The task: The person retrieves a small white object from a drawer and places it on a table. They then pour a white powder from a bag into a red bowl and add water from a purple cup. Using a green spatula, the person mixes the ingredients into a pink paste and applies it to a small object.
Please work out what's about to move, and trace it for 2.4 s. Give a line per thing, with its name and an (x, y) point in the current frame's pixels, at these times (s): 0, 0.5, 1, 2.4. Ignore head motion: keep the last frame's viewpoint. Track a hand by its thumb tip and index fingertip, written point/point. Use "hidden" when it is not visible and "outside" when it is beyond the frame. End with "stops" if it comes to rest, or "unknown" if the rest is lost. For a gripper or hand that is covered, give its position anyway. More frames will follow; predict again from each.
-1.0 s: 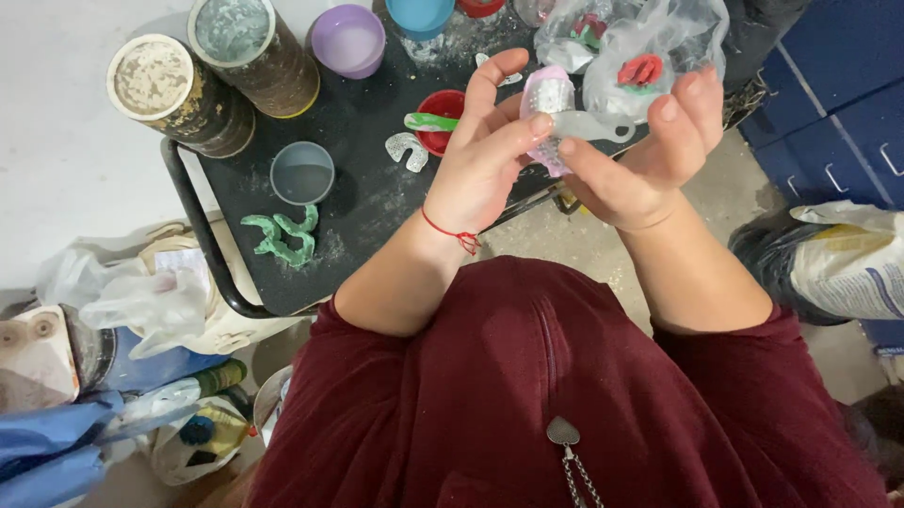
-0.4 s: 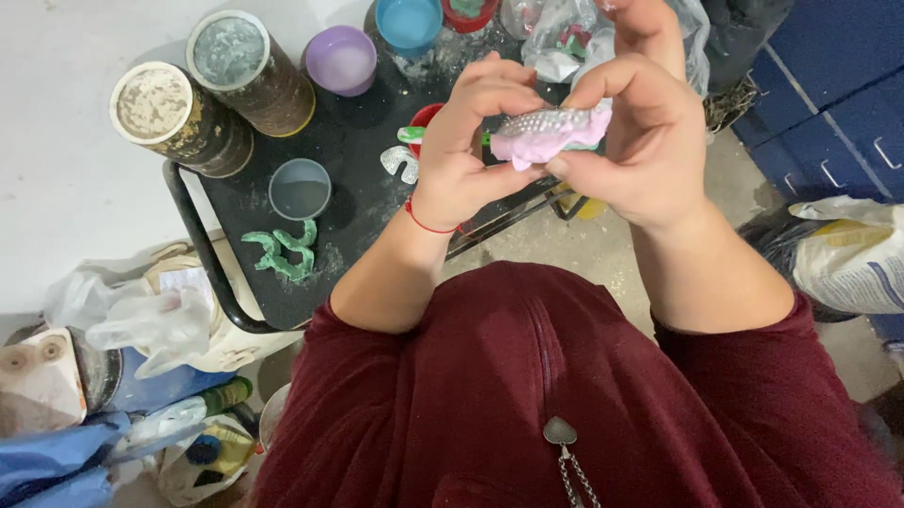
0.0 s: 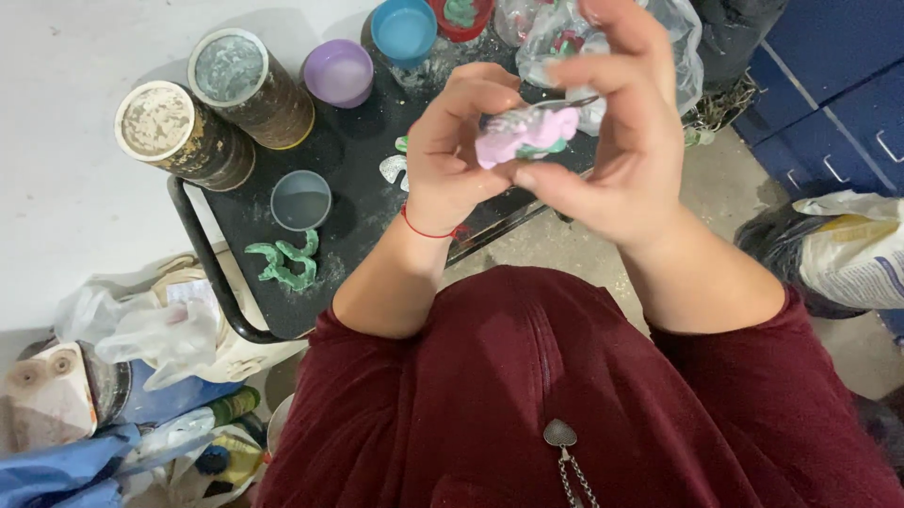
metal dental impression tray with pink paste: (527, 133) (513, 123) (496, 104) (507, 104)
left hand: (522, 163)/(506, 106) (514, 161)/(495, 92) (502, 131)/(469, 84) (508, 141)/(486, 86)
right hand: (524, 170)/(567, 75) (543, 260)/(683, 130) (502, 243)/(602, 158) (506, 245)/(524, 199)

